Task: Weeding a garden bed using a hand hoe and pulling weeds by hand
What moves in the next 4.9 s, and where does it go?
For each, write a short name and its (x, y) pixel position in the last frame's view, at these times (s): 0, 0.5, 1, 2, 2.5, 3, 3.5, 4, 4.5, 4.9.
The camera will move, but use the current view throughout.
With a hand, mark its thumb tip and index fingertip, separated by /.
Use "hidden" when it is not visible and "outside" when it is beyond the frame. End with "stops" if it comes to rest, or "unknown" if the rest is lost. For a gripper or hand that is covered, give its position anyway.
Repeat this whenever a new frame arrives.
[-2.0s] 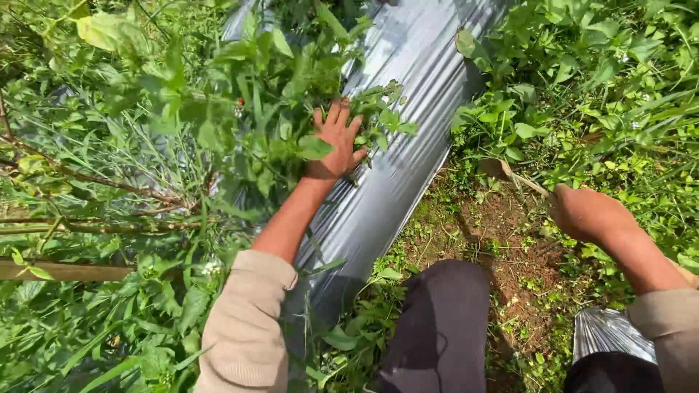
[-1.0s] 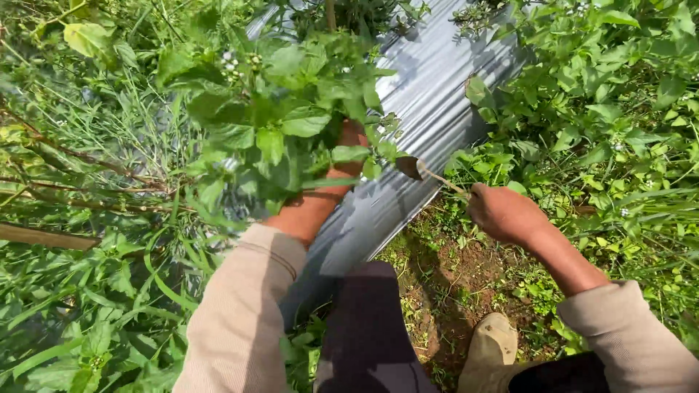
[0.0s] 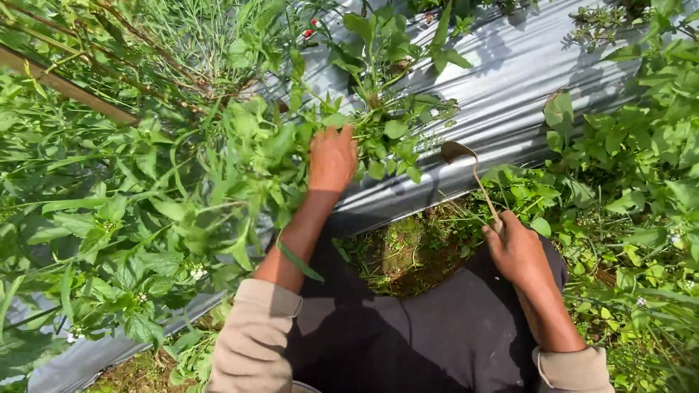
curved hand hoe with wooden handle: (487, 201) (494, 192) (472, 169) (487, 195) (468, 160) (500, 135) (502, 170) (429, 187) (549, 150) (451, 166)
thick-stemmed broadleaf weed: (384, 52) (384, 52) (384, 52) (338, 142) (340, 178) (341, 182) (340, 184) (337, 184) (340, 187) (341, 190)
tall leafy weed with fibrous roots: (278, 158) (302, 169) (311, 170) (302, 170) hidden hidden hidden hidden hidden hidden
left hand: (355, 146)/(350, 132) (362, 185)/(365, 170) (376, 177)/(362, 150) (383, 128)/(373, 134) (383, 153)/(365, 150) (377, 158)/(364, 148) (373, 164)/(367, 155) (375, 159)/(363, 153) (372, 157)/(364, 147) (371, 152)/(364, 156)
right hand: (486, 233)/(493, 227) (479, 218)/(482, 220) (457, 183)/(460, 189) (471, 212)/(471, 216) (451, 189)/(449, 192) (455, 169)/(455, 174) (447, 189)/(446, 193) (424, 210)/(424, 210) (507, 172)/(508, 181) (437, 190)/(436, 198)

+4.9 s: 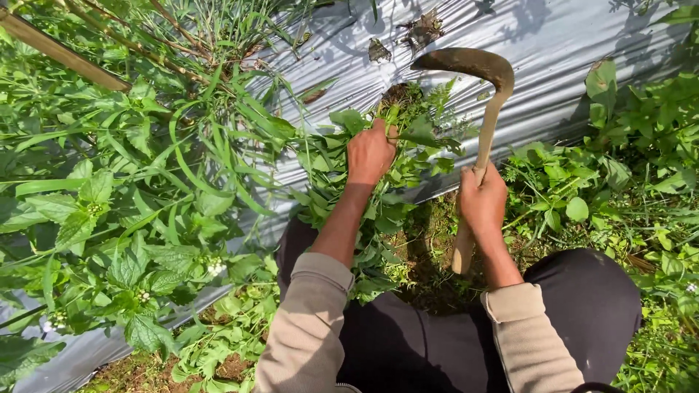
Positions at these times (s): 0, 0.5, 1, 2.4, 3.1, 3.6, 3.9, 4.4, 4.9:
curved hand hoe with wooden handle: (486, 140) (492, 134) (544, 137) (528, 147) (490, 147) (520, 133) (515, 125) (533, 116) (508, 117)
thick-stemmed broadleaf weed: (358, 169) (361, 173) (371, 176) (380, 187) (396, 207) (390, 205) (399, 227) stops
small ferny weed clump with soil ball: (426, 107) (426, 107) (426, 107) (426, 107) (426, 107) (426, 107) (426, 107) (426, 107) (402, 111)
left hand: (392, 126)/(383, 132) (391, 132)/(383, 141) (389, 145)/(379, 145) (389, 154)/(379, 153) (398, 180)/(383, 171) (393, 198)/(377, 184) (420, 182)/(406, 150) (457, 136)/(468, 105) (404, 122)/(395, 121)
right hand: (469, 168)/(468, 177) (469, 169)/(467, 171) (490, 165)/(486, 170) (463, 179)/(458, 177) (462, 175)/(461, 180) (500, 164)/(500, 168) (491, 152)/(491, 155) (501, 140)/(502, 147) (482, 143)/(482, 148)

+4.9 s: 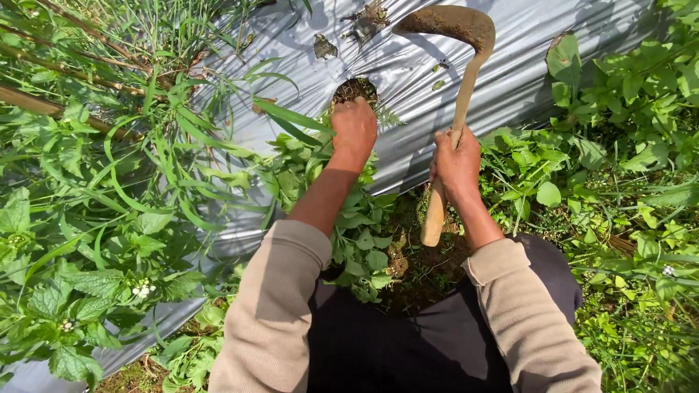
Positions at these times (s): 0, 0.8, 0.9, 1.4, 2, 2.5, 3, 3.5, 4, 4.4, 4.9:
curved hand hoe with wooden handle: (462, 105) (457, 126) (456, 121) (456, 124) (446, 114) (445, 107) (445, 107) (444, 112) (444, 115) (439, 109) (446, 110)
small ferny weed clump with soil ball: (360, 106) (360, 121) (356, 119) (331, 111) (380, 221) hidden hidden hidden hidden hidden hidden
tall leafy weed with fibrous roots: (293, 169) (293, 169) (293, 169) (293, 169) (293, 169) (306, 151) (326, 153) (331, 161) (345, 190) (361, 186) (375, 196)
left hand: (367, 117)/(358, 117) (361, 144)/(355, 148) (355, 145)/(351, 148) (336, 162)/(331, 149) (381, 234)/(377, 226) (352, 135)/(327, 111) (334, 133)/(337, 106) (348, 139)/(337, 121) (355, 170)/(344, 163) (365, 157)/(355, 150) (379, 176)/(374, 172)
right hand: (438, 134)/(439, 139) (439, 151)/(439, 156) (435, 152)/(437, 157) (437, 154)/(438, 157) (427, 144)/(426, 147) (425, 139)/(426, 144) (426, 139)/(427, 142) (425, 139)/(425, 143) (424, 139)/(425, 144) (421, 140)/(423, 147) (425, 139)/(428, 145)

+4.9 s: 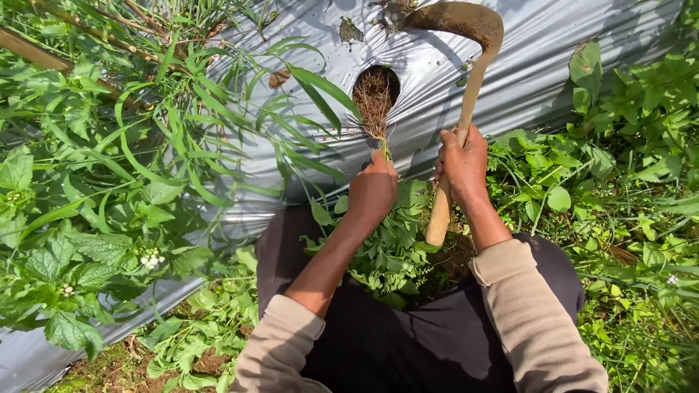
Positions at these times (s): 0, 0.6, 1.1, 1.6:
curved hand hoe with wooden handle: (469, 100) (476, 104) (472, 106) (432, 113)
tall leafy weed with fibrous roots: (384, 186) (433, 233) (429, 266) (429, 266)
left hand: (393, 164)/(387, 160) (443, 213)/(441, 241) (389, 194)/(380, 181) (260, 140)/(240, 101)
right hand: (445, 129)/(447, 135) (455, 130)/(460, 138) (454, 137)/(454, 140) (418, 147)/(421, 154)

